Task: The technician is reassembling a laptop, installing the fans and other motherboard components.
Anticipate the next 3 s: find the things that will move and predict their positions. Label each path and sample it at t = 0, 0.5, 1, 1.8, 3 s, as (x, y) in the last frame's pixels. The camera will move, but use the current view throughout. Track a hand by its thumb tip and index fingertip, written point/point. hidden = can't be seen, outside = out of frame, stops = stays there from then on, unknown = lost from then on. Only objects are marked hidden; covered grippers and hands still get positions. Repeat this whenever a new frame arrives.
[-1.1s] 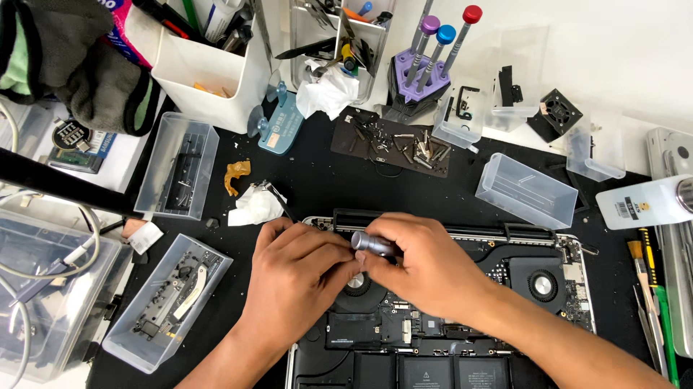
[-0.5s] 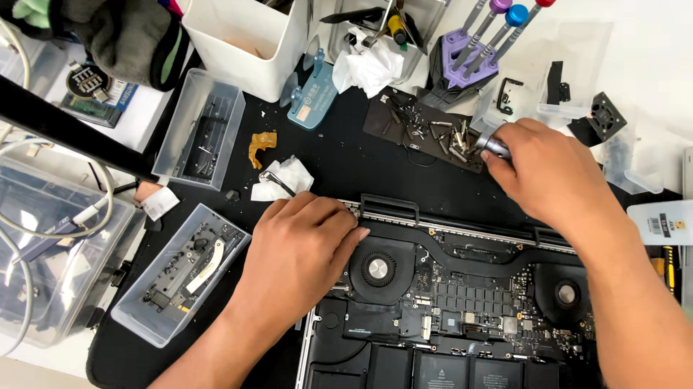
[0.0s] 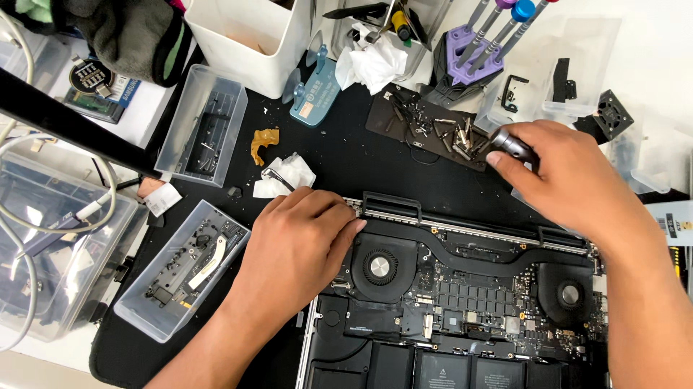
gray metal screwdriver: (515, 147) (441, 190) (397, 221) hidden hidden
left hand: (360, 222)/(348, 220) (328, 223)/(342, 220) (331, 233)/(342, 214) (322, 233)/(337, 211) (326, 237)/(350, 209)
right hand: (493, 157)/(503, 152) (435, 199)/(428, 174) (375, 239)/(374, 226) (373, 237)/(378, 226) (375, 248)/(366, 225)

